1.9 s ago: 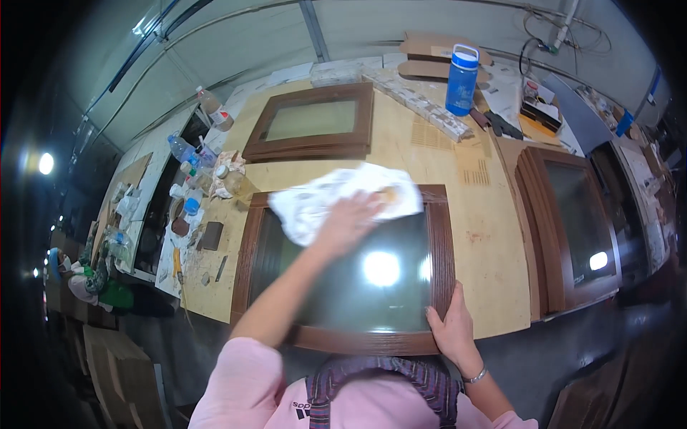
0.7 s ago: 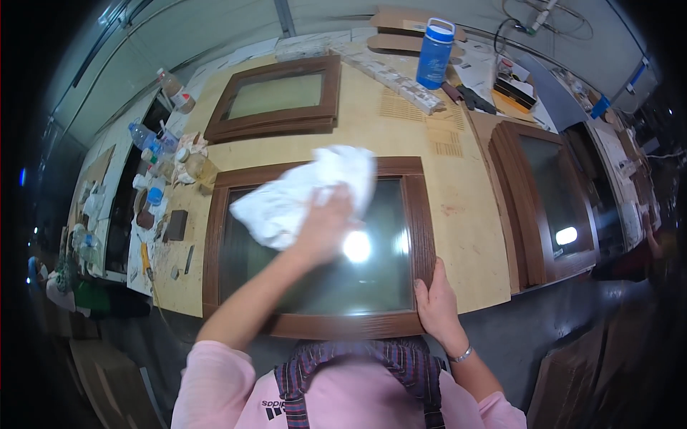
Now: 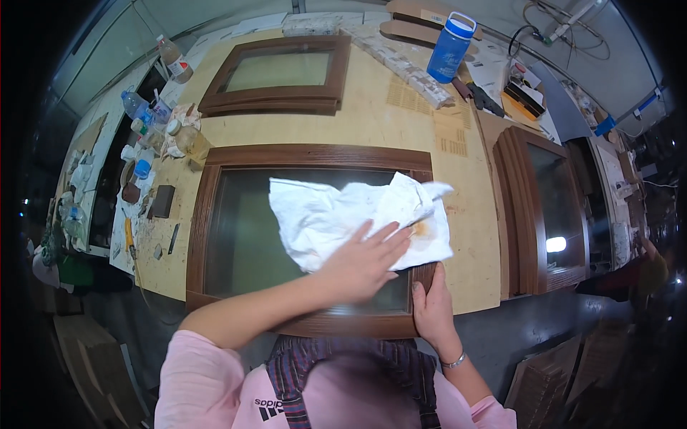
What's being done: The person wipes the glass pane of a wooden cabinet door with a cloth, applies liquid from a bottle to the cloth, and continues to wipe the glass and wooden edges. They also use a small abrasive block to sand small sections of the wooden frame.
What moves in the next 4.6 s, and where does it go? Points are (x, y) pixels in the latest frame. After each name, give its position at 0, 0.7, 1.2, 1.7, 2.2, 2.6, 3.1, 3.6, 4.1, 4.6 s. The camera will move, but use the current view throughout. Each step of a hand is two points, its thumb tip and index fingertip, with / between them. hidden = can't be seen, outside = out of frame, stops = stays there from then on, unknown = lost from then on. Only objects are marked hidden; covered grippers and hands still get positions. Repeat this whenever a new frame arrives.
white cloth: (354, 221) (293, 248) (243, 242) (222, 260) (340, 266) (340, 270) (321, 180) (230, 218) (401, 284) (300, 284)
left hand: (387, 267)/(404, 231) (332, 299)/(337, 270) (267, 279)/(274, 255) (248, 305)/(250, 273) (374, 332)/(397, 307) (360, 334)/(381, 313) (362, 214)/(374, 185) (253, 248)/(259, 227) (427, 345)/(444, 340) (307, 303)/(322, 294)
right hand: (414, 284)/(436, 258) (419, 282)/(433, 256) (418, 229)/(434, 210) (419, 220)/(434, 211) (413, 218)/(433, 205) (408, 220)/(425, 211) (408, 222)/(427, 218) (408, 221)/(427, 218) (412, 215)/(426, 209) (422, 339)/(437, 332)

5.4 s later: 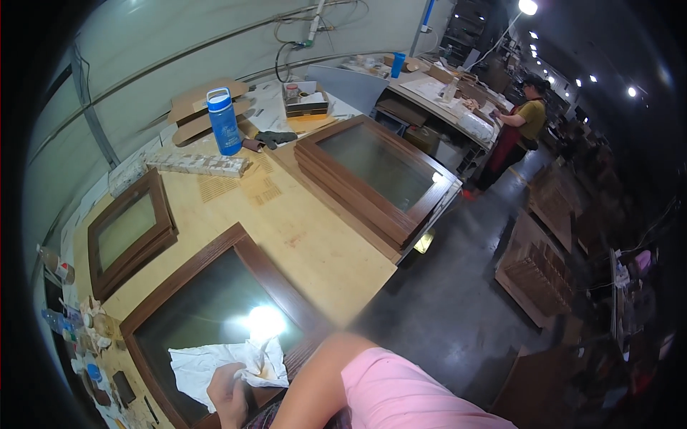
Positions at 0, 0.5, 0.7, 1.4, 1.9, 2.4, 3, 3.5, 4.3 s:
white cloth: (228, 367) (227, 367) (226, 367) (228, 366) (230, 358) (227, 358) (233, 357) (228, 359) (224, 384)
left hand: (239, 381)/(240, 368) (240, 383)/(241, 369) (240, 383)/(241, 370) (239, 382)/(243, 368) (236, 379)/(238, 367) (235, 379)/(235, 366) (239, 377)/(240, 366) (237, 379)/(236, 367) (256, 395)/(245, 376)
right hand: outside outside outside outside outside outside outside outside (282, 335)/(277, 311)

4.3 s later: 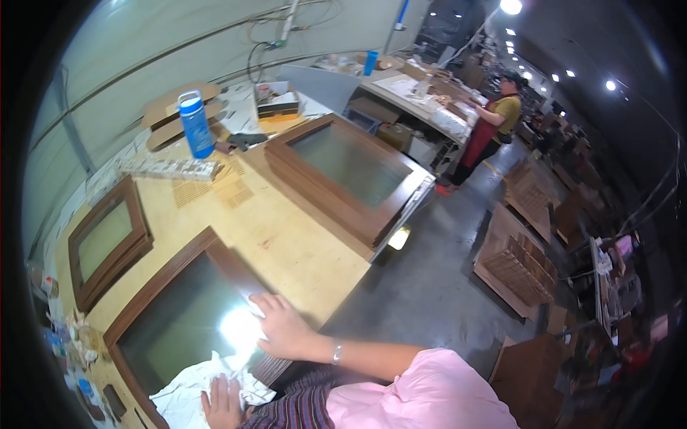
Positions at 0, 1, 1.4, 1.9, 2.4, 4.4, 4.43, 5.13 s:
white cloth: (206, 390) (155, 400) (121, 340) (182, 287) (131, 339) (136, 376) (141, 382) (199, 395)
left hand: (239, 401)/(226, 382) (166, 419)/(152, 402) (140, 354)/(125, 331) (223, 298)/(217, 270) (149, 338)/(143, 317) (151, 368)/(136, 357) (157, 373)/(141, 362) (236, 406)/(229, 387)
right hand: (258, 339)/(251, 315) (279, 312)/(273, 285) (266, 318)/(267, 287) (263, 312)/(263, 281) (266, 315)/(265, 283) (275, 306)/(266, 276) stops

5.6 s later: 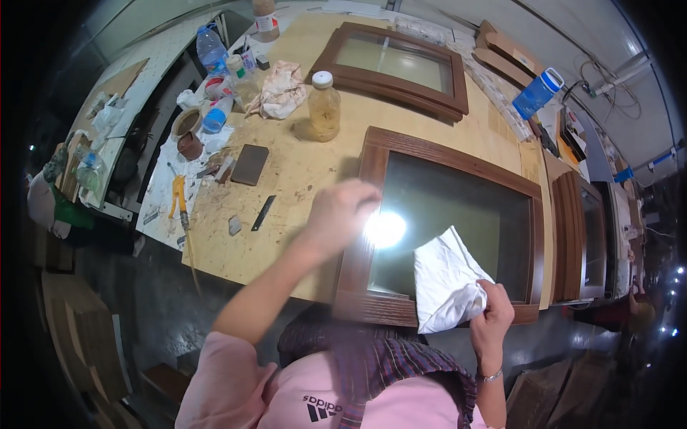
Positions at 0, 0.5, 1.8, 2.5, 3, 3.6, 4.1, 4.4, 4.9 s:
white cloth: (449, 281) (446, 281) (465, 265) stops
small gray scraper piece: (234, 225) (234, 225) (307, 193) (386, 169) (374, 229) (362, 170) (348, 223) (355, 261) (341, 253)
left hand: (374, 204)/(375, 198) (377, 189)/(376, 182) (302, 208)/(314, 189) (374, 184)/(386, 178) (353, 240)/(368, 235) (347, 175)/(354, 165) (335, 227)/(345, 218) (343, 270)/(356, 259) (334, 262)/(339, 247)
right hand: (478, 299)/(479, 284) (472, 302)/(471, 283) (468, 292)/(470, 278) (459, 291)/(465, 278) (455, 291)/(461, 279) (457, 289)/(461, 279) (459, 291)/(461, 280) (460, 290)/(464, 277) (461, 285)/(465, 274)

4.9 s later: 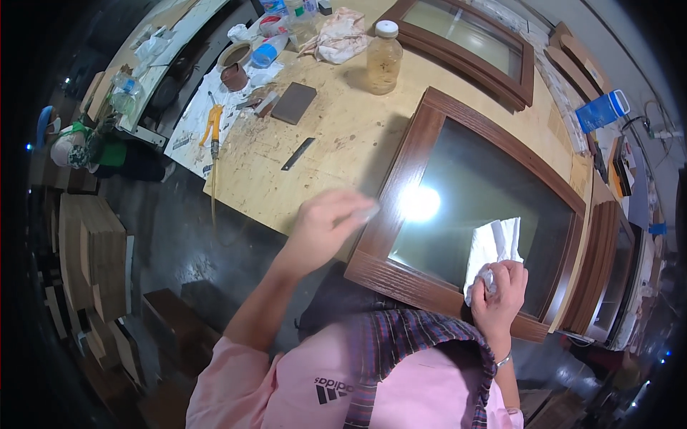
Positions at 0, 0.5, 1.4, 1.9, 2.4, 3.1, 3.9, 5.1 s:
white cloth: (493, 255) (430, 228) (562, 306) (541, 282) (546, 205) (547, 224) (530, 313) (529, 313)
small gray scraper piece: (369, 211) (357, 213) (401, 177) (433, 189) (463, 201) (459, 209) hidden hidden
left hand: (360, 219)/(369, 205) (339, 221)/(353, 203) (402, 178)/(406, 173) (443, 187)/(445, 175) (469, 206)/(458, 193) (465, 214)/(459, 201) (551, 205)/(564, 202) (559, 268)/(559, 275)
right hand: (483, 280)/(490, 269) (387, 291)/(375, 264) (583, 312)/(581, 297) (526, 274)/(542, 254) (541, 186)/(553, 177) (545, 216)/(566, 204) (526, 316)/(549, 299) (522, 314)/(545, 302)

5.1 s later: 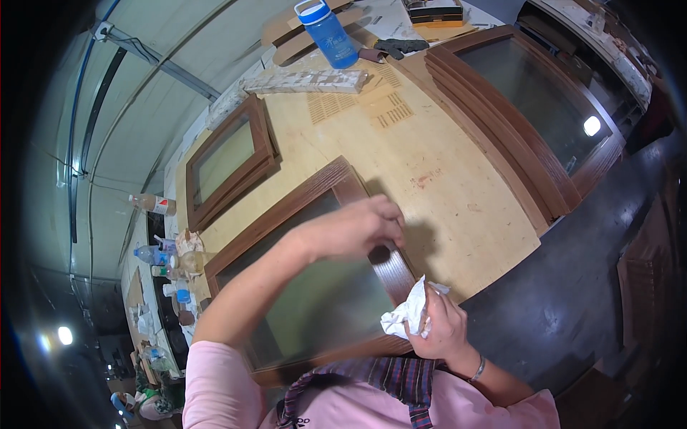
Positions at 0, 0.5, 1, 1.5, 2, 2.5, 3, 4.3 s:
white cloth: (411, 311) (416, 310) (490, 301) (385, 324) (342, 323) (352, 327) (238, 317) (237, 311)
small gray scraper piece: hidden hidden (295, 239) (218, 320) (185, 327) (183, 310) (192, 321) (248, 352)
thin dark metal blade: (230, 335) (230, 335) (230, 335) (230, 335) (230, 335) (230, 335) (230, 335) (244, 343)
left hand: (386, 245)/(399, 247) (377, 237)/(398, 236) (279, 234)/(299, 229) (215, 325)/(215, 311) (188, 330)/(183, 326) (183, 313)/(184, 310) (189, 325)/(193, 318) (247, 345)/(243, 340)
right hand: (409, 317)/(424, 280) (415, 316)/(429, 282) (491, 312)/(509, 282) (361, 340)/(355, 316) (318, 333)/(316, 323) (322, 332)/(321, 322) (228, 309)/(209, 294) (249, 355)/(249, 352)

